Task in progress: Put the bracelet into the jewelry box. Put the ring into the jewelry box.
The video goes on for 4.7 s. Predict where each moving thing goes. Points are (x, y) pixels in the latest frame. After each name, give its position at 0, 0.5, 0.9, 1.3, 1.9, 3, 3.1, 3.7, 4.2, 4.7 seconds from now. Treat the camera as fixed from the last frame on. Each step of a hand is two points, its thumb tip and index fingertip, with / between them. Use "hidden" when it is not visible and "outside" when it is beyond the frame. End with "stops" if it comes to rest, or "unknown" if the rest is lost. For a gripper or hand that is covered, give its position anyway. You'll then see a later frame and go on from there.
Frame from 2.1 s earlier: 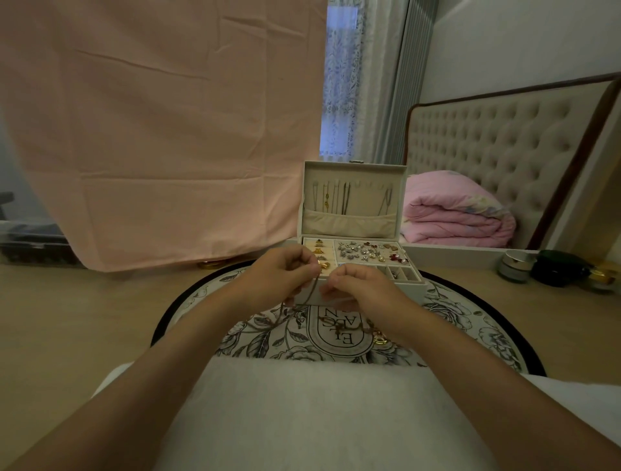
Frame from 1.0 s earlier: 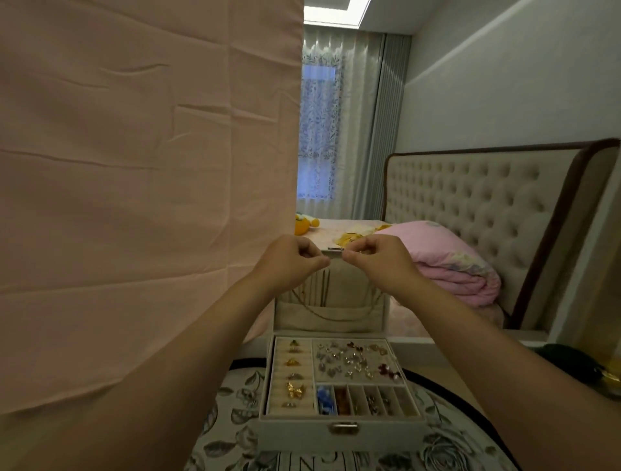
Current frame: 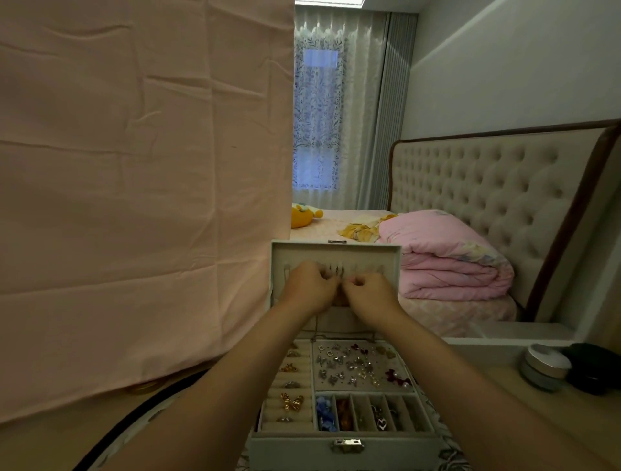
dark metal chain necklace: (340, 296) (345, 291) (343, 303) (339, 278) (339, 289) stops
left hand: (337, 275)/(336, 286) (332, 292)/(339, 290) (348, 300)/(350, 309) (346, 292)/(347, 294) (329, 311)/(329, 300) (340, 432)/(339, 434) outside outside outside outside
right hand: (344, 281)/(344, 299) (343, 321)/(352, 329) (343, 280)/(349, 295) (339, 324)/(339, 322) (339, 270)/(339, 278) (336, 452)/(329, 443) outside outside outside (378, 458)/outside

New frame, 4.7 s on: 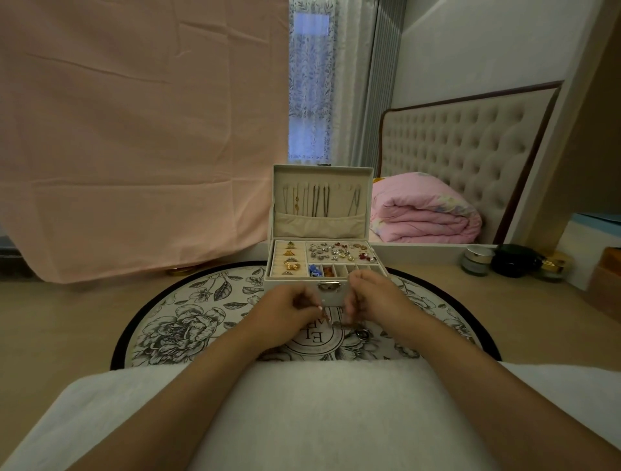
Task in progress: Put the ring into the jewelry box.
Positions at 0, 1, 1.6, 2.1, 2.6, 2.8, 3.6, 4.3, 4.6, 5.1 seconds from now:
thin bronze chain: (335, 322) (321, 311) (319, 309) (329, 314) (327, 315) (325, 311) (318, 331) (317, 323) (324, 297) (322, 294)
gold charm bracelet: hidden (297, 321) (300, 321) (311, 299) (300, 289) (294, 277) (262, 299) (237, 316) stops
left hand: (320, 311)/(320, 306) (309, 268)/(317, 273) (308, 263)/(311, 259) (313, 283)/(322, 291) (301, 272)/(303, 288) (292, 257)/(295, 270) (262, 306)/(258, 309) (310, 314)/(311, 314) (312, 296)/(316, 296) (305, 281)/(305, 296)
right hand: (348, 279)/(343, 289) (342, 313)/(342, 308) (321, 298)/(318, 285) (339, 277)/(333, 288) (334, 289)/(337, 305) (336, 293)/(334, 298) (361, 308)/(348, 319) (323, 321)/(323, 324) (336, 287)/(331, 297) (333, 291)/(338, 303)

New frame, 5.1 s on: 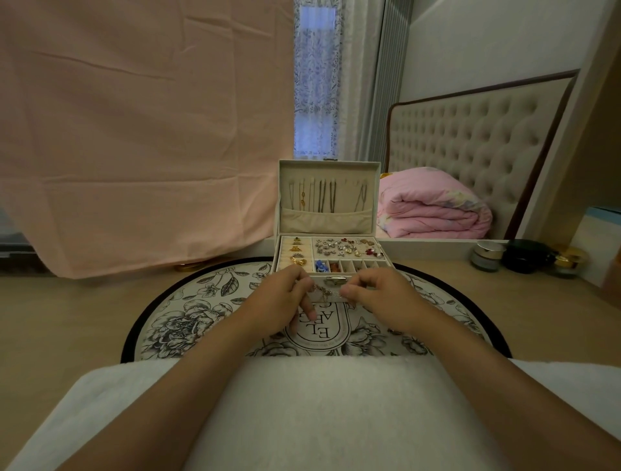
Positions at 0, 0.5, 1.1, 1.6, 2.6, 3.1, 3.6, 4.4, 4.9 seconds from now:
thin bronze chain: (328, 289) (322, 285) (322, 321) (325, 317) (327, 298) (328, 296) (331, 294) (329, 304) (327, 317)
left hand: (311, 276)/(312, 291) (296, 261)/(298, 284) (300, 309)/(289, 311) (326, 308)/(325, 311) (325, 288)/(329, 283) (324, 281)/(330, 294) (329, 283)/(328, 305) (327, 290)/(326, 292) (331, 300)/(325, 312)
right hand: (339, 286)/(345, 298) (347, 275)/(347, 288) (349, 312)/(361, 322) (325, 320)/(320, 314) (328, 292)/(328, 294) (333, 283)/(329, 294) (342, 281)/(335, 286) (329, 281)/(323, 294) (329, 297)/(328, 300)

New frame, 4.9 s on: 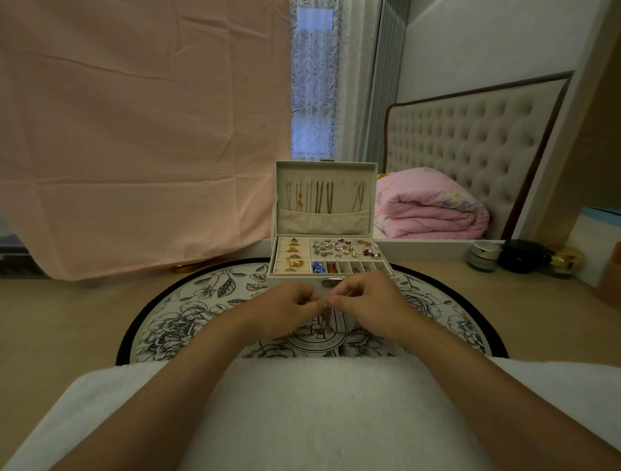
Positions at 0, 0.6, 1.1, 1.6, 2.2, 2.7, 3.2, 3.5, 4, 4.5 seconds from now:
thin bronze chain: (324, 319) (331, 301) (330, 296) (331, 291) (326, 306) (314, 321) (279, 326) (269, 327) stops
gold charm bracelet: hidden hidden hidden hidden hidden hidden hidden hidden (251, 311) (218, 299)
left hand: (328, 301)/(322, 313) (331, 289)/(335, 293) (326, 285)/(324, 298) (316, 265)/(316, 283) (314, 271)/(319, 286) (301, 286)/(299, 288) (255, 305)/(271, 295) (259, 308)/(261, 300) (257, 285)/(263, 298) (211, 269)/(218, 280)
right hand: (326, 298)/(324, 301) (335, 278)/(328, 290) (333, 266)/(342, 295) (342, 269)/(343, 285) (337, 284)/(339, 287) (326, 284)/(318, 300) (286, 299)/(268, 308) (274, 313)/(264, 314) (279, 322)/(266, 323) (297, 310)/(296, 318)

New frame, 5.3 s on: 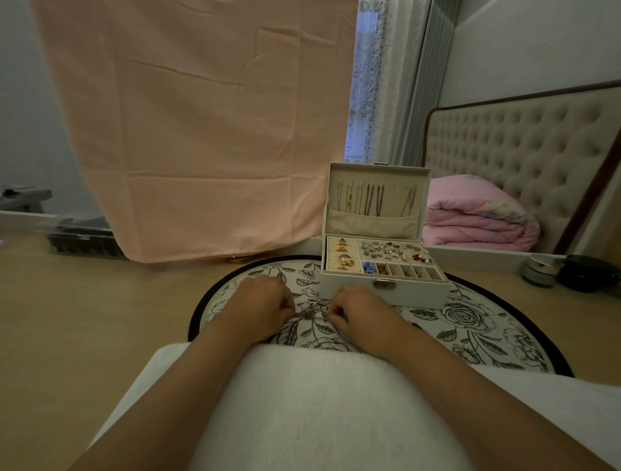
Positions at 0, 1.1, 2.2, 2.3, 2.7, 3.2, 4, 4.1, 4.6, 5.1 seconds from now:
thin bronze chain: (310, 314) (348, 303) (361, 292) (361, 292) (360, 298) (365, 298) (364, 307) (362, 306) (355, 314) (358, 319)
left hand: (297, 305)/(297, 306) (306, 276)/(301, 292) (358, 280)/(358, 292) (359, 274)/(362, 287) (356, 282)/(362, 285) (364, 285)/(360, 294) (364, 294)/(363, 300) (360, 285)/(359, 297) (367, 287)/(365, 290) (367, 297)/(366, 303)
right hand: (328, 313)/(327, 315) (380, 306)/(391, 315) (368, 283)/(362, 293) (369, 279)/(362, 291) (368, 283)/(364, 285) (370, 281)/(365, 284) (368, 286)/(368, 293) (369, 285)/(370, 295) (369, 282)/(368, 294) (369, 289)/(372, 299)

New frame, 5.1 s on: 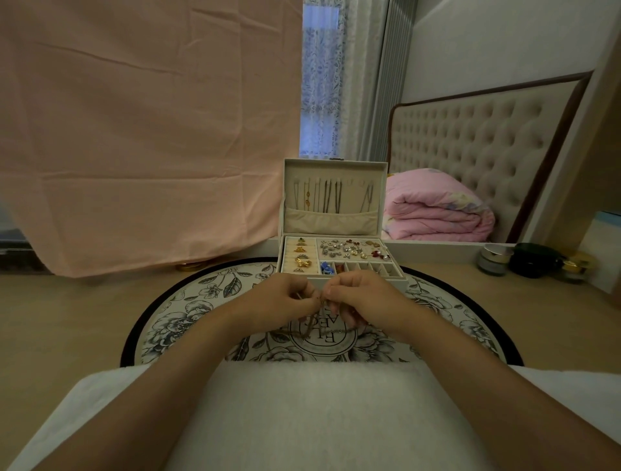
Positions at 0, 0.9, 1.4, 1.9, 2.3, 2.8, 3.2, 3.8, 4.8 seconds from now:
thin bronze chain: (311, 325) (306, 320) (314, 321) (325, 321) (324, 325) (358, 330) hidden hidden hidden
left hand: (321, 300)/(320, 307) (313, 286)/(314, 295) (320, 291)/(316, 296) (326, 299)/(324, 307) (335, 289)/(333, 294) (368, 299)/(367, 298) (366, 302)/(364, 309) (367, 278)/(373, 288) (360, 267)/(367, 278)
right hand: (323, 292)/(325, 303) (318, 292)/(326, 309) (323, 287)/(327, 299) (326, 291)/(333, 303) (341, 292)/(337, 298) (373, 304)/(375, 302) (371, 309)/(378, 319) (372, 277)/(374, 286) (367, 274)/(364, 278)

